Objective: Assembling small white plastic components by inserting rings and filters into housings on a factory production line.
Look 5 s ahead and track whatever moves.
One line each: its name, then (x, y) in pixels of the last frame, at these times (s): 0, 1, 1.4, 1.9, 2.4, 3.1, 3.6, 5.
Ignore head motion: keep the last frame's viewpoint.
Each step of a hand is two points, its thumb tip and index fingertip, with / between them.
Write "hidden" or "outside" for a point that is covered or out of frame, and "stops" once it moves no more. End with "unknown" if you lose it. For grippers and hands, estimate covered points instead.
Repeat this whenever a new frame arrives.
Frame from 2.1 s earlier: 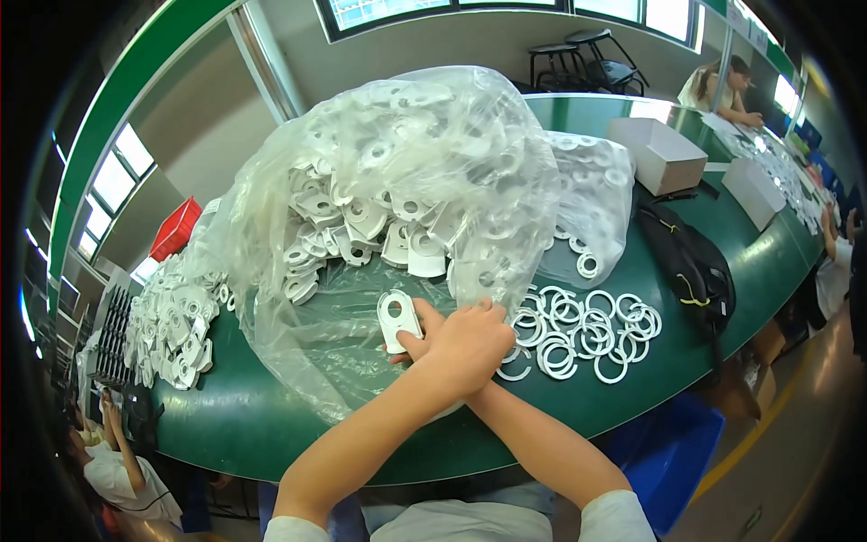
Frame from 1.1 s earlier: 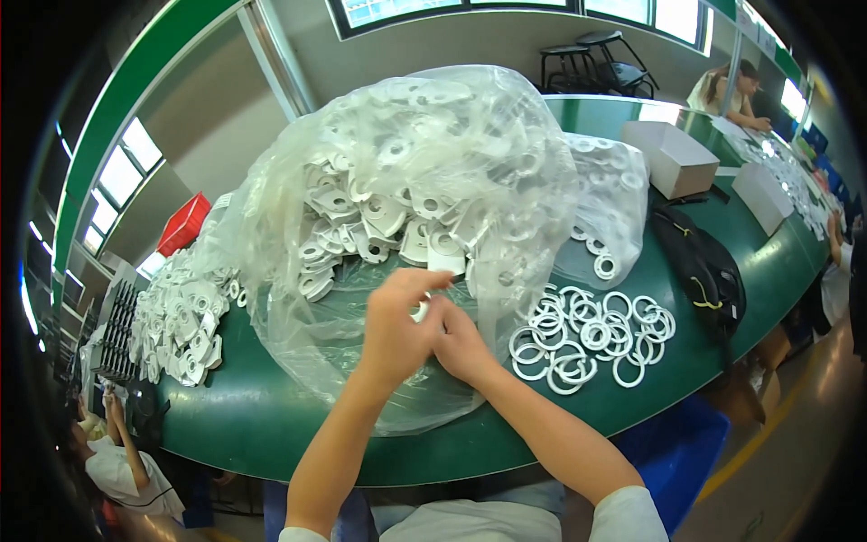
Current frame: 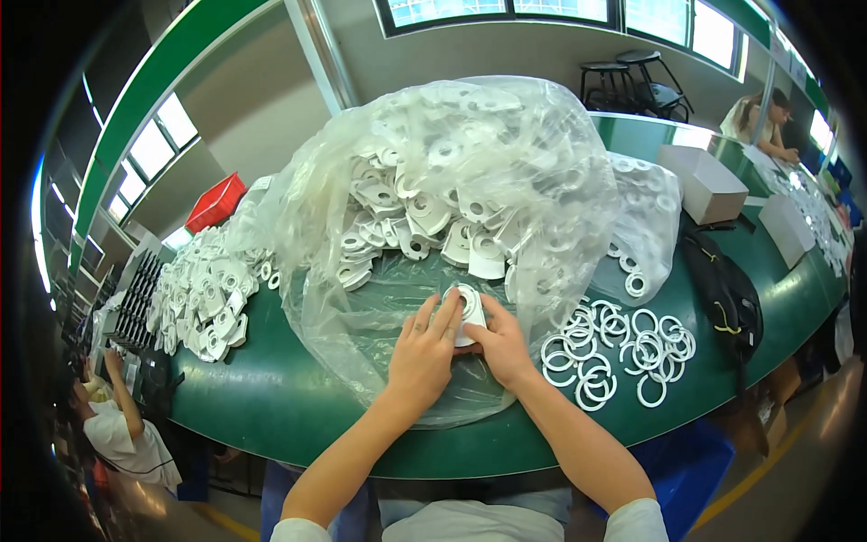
white plastic housing: (467, 317) (446, 327) (438, 314) (454, 328) (457, 327) (459, 327) (464, 329) (458, 338)
white plastic split ring: hidden hidden hidden (428, 292) (445, 308) (451, 310) (459, 312) (454, 319)
small white plastic washer: (465, 301) (443, 313) (440, 310) (450, 314) (450, 313) (453, 313) (459, 315) (454, 324)
left hand: (442, 345)/(458, 303) (589, 362)/(592, 359) (536, 274)/(545, 271) (420, 315)/(420, 304) (437, 345)/(450, 319) (439, 350)/(453, 324) (441, 350)/(457, 331) (436, 324)/(446, 324)
right hand: (465, 322)/(461, 294) (443, 317)/(438, 309) (453, 320)/(448, 297) (464, 311)/(449, 308) (469, 313)/(451, 309) (469, 314)/(452, 311) (473, 316)/(456, 311) (471, 315)/(457, 321)

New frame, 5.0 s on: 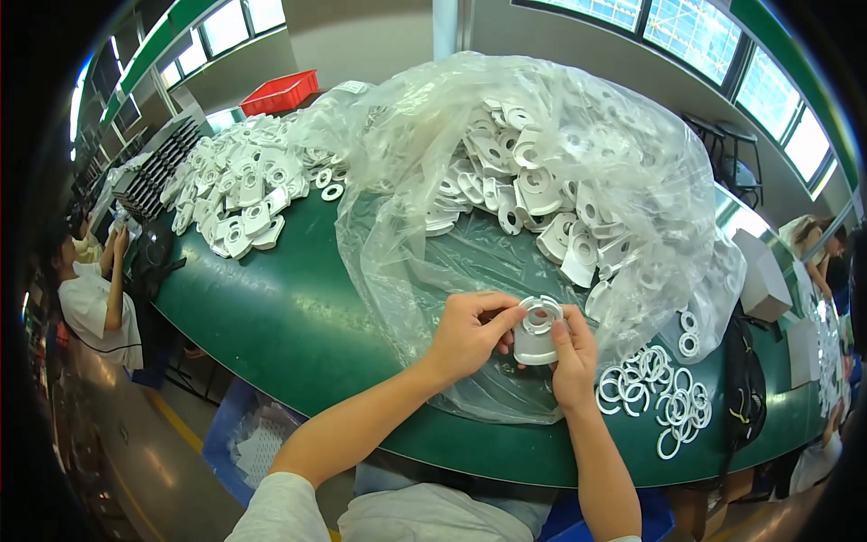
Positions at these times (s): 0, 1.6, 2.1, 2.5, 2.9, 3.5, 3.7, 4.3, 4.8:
white plastic housing: (536, 333) (531, 350) (524, 342) (533, 334) (531, 336) (528, 332) (519, 330) (337, 250) hidden
white plastic split ring: (539, 313) (530, 334) (526, 322) (536, 313) (530, 317) (528, 314) (519, 312) (325, 239) hidden
small white plastic washer: (538, 318) (528, 340) (524, 327) (536, 318) (528, 322) (528, 317) (518, 315) (325, 240) hidden
left hand: (521, 311)/(527, 314) (524, 322)/(530, 320) (520, 316)/(525, 309) (517, 333)/(531, 300) (518, 314)/(529, 298) (531, 333)/(534, 304) (515, 326)/(527, 300) (318, 233)/(324, 237) (398, 214)/(403, 198)
right hand: (560, 316)/(540, 316) (542, 324)/(528, 337) (544, 320)/(525, 330) (561, 312)/(537, 320) (551, 319)/(534, 320) (540, 328)/(533, 312) (525, 338)/(526, 311) (525, 337)/(520, 317) (508, 342)/(500, 335)

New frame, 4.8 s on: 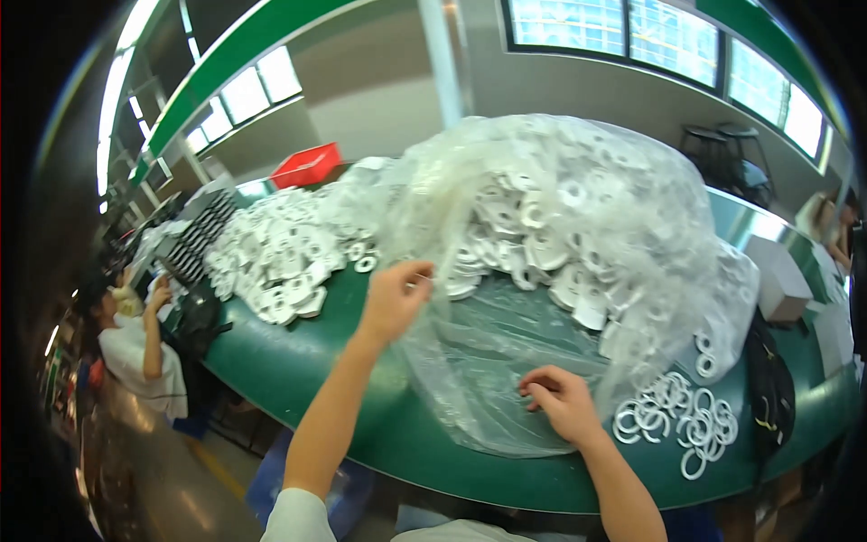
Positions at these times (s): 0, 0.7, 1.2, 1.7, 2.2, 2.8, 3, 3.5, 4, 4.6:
white plastic housing: (589, 306) (562, 336) (551, 357) (556, 362) (562, 368) (536, 367) (549, 361) (550, 366) (550, 368) (545, 379)
white plastic split ring: hidden hidden hidden hidden hidden hidden hidden (471, 317) (480, 332) (536, 360)
small white plastic washer: hidden hidden (701, 363) (622, 322) (557, 348) (529, 350) (541, 353) (546, 351) (550, 354) (541, 363)
left hand: (426, 282)/(429, 267) (521, 360)/(544, 346) (678, 380)/(695, 374) (597, 353)/(617, 338) (525, 384)/(559, 356) (625, 402)/(622, 393) (630, 389)/(632, 377) (469, 328)/(470, 300) (470, 346)/(480, 334) (521, 377)/(532, 367)
right hand: (532, 388)/(525, 383) (569, 344)/(560, 330) (542, 357)/(547, 333) (544, 364)/(553, 331) (560, 356)/(561, 335) (536, 359)/(544, 336) (545, 361)/(563, 333) (552, 360)/(548, 341) (552, 374)/(551, 344) (547, 388)/(545, 350)

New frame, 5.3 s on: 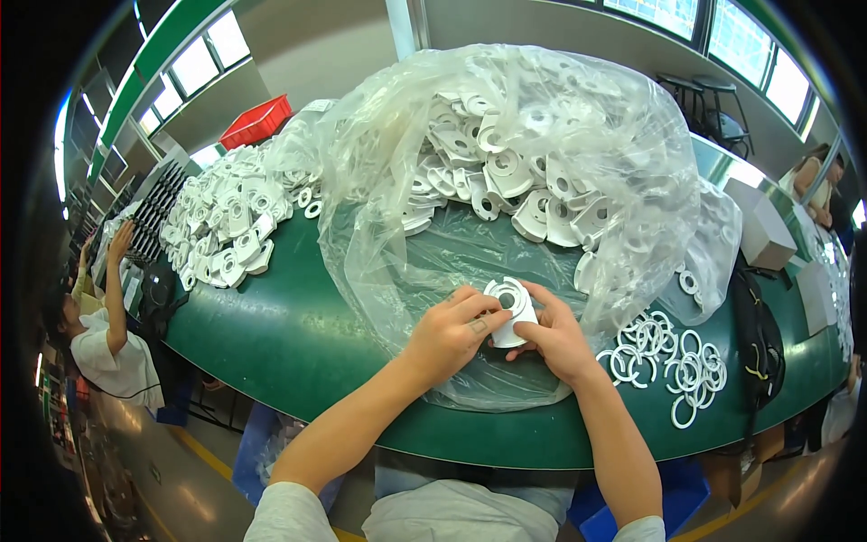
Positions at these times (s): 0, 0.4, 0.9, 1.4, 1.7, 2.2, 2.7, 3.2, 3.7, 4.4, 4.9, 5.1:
white plastic housing: (511, 314) (514, 315) (510, 320) (513, 316) (511, 315) (511, 317) (508, 319) (505, 331) (506, 330) (503, 322) (505, 331) (499, 322)
white plastic split ring: (505, 297) (509, 298) (506, 302) (512, 297) (511, 298) (510, 300) (508, 302) (505, 311) (501, 316) (501, 307) (505, 315) (495, 306)
small white plastic washer: (507, 299) (509, 301) (505, 305) (510, 298) (510, 303) (509, 305) (507, 307) (504, 312) (501, 317) (499, 309) (502, 317) (494, 308)
left hand: (486, 328)/(510, 314) (484, 336)/(511, 321) (488, 341)/(510, 323) (489, 339)/(509, 319) (492, 309)/(493, 294) (491, 306)/(495, 303) (489, 304)/(493, 304) (495, 312)/(501, 301) (505, 323)/(507, 295) (493, 324)/(502, 285) (494, 330)/(507, 293) (486, 325)/(497, 283)
right hand: (516, 326)/(511, 284) (516, 327)/(513, 285) (512, 333)/(509, 289) (522, 311)/(516, 283) (523, 308)/(515, 287) (520, 310)/(514, 287) (521, 306)/(509, 292) (512, 312)/(499, 318) (521, 305)/(507, 322) (516, 324)/(508, 305) (512, 328)/(506, 315) (508, 325)/(503, 307)

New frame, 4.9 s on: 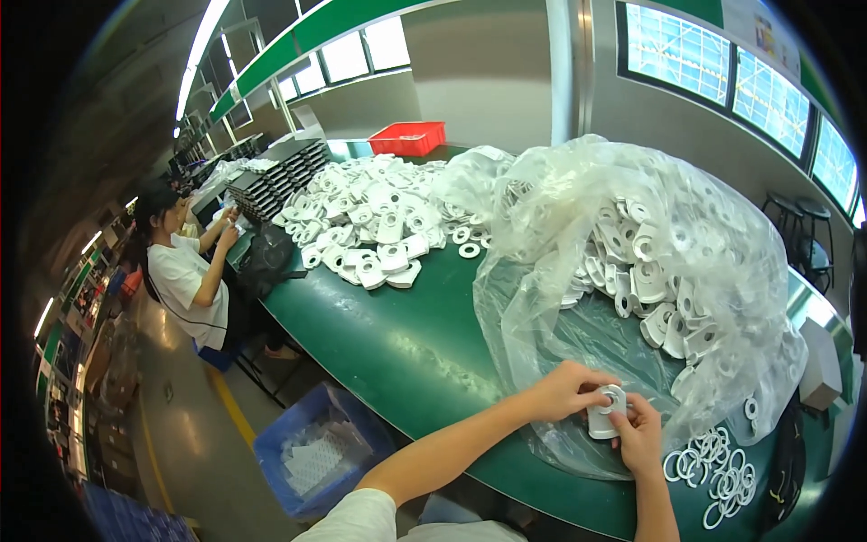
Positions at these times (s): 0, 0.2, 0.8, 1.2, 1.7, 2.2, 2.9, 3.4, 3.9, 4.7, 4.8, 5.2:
white plastic housing: (606, 412) (603, 403) (593, 405) (598, 407) (599, 405) (597, 394) hidden hidden hidden hidden hidden hidden
white plastic housing: (656, 325) (656, 325) (656, 325) (656, 325) (656, 325) (656, 325) (656, 325) (656, 325) (635, 376) (605, 374) (602, 375) (613, 381)
white plastic split ring: (610, 398) (604, 389) (593, 390) (599, 392) (600, 392) (599, 378) hidden hidden hidden hidden hidden hidden
small white plastic washer: (607, 400) (603, 390) (591, 392) (597, 394) (599, 394) (598, 380) hidden hidden hidden hidden hidden hidden
small white plastic washer: hidden hidden hidden hidden hidden hidden (753, 406) (753, 406) (753, 406) (733, 411) (742, 418) (635, 371)
left hand: (599, 409)/(617, 381) (595, 403)/(613, 371) (587, 389)/(596, 379) (598, 402)/(596, 388) (596, 396)/(605, 385) (584, 383)/(593, 363) (453, 242)/(454, 229) (630, 336)/(634, 327) (617, 383)/(630, 362) (728, 415)/(733, 408) (734, 418)/(735, 410) (624, 351)/(620, 351)
right hand: (611, 411)/(610, 399) (608, 407)/(608, 392) (595, 414)/(597, 392) (601, 416)/(603, 394) (604, 413)/(606, 393) (606, 406)/(609, 385) (605, 419)/(597, 426) (606, 399)/(596, 404) (637, 377)/(625, 364) (601, 390)/(605, 367) (596, 390)/(599, 368) (609, 395)/(610, 370)

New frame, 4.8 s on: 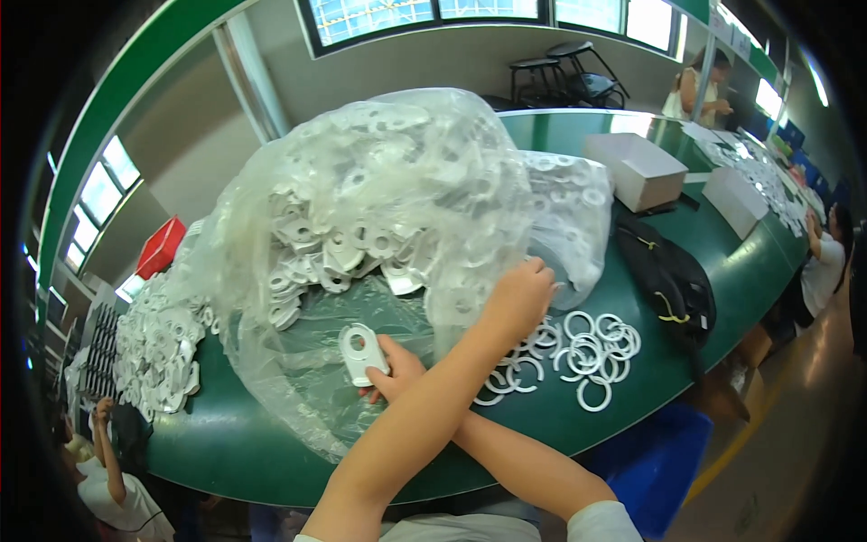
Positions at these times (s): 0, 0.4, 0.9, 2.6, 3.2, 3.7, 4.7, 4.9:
white plastic housing: (362, 354) (369, 353) (364, 364) (380, 358) (374, 365) (376, 365) stops
small white plastic washer: (555, 287) (359, 341) (352, 352) (362, 345) (353, 354) (357, 355) stops
left hand: (551, 289)/(547, 282) (347, 327)/(345, 329) (356, 344)/(347, 333) (359, 355)/(359, 354) (349, 351)/(347, 353) (353, 352)/(349, 351) (354, 352)/(364, 349) (353, 355)/(360, 348)
right hand: (368, 369)/(361, 347) (375, 368)/(364, 345) (372, 359)/(365, 352) (382, 355)/(372, 346) (384, 354)/(371, 354) (378, 364)/(370, 353) stops

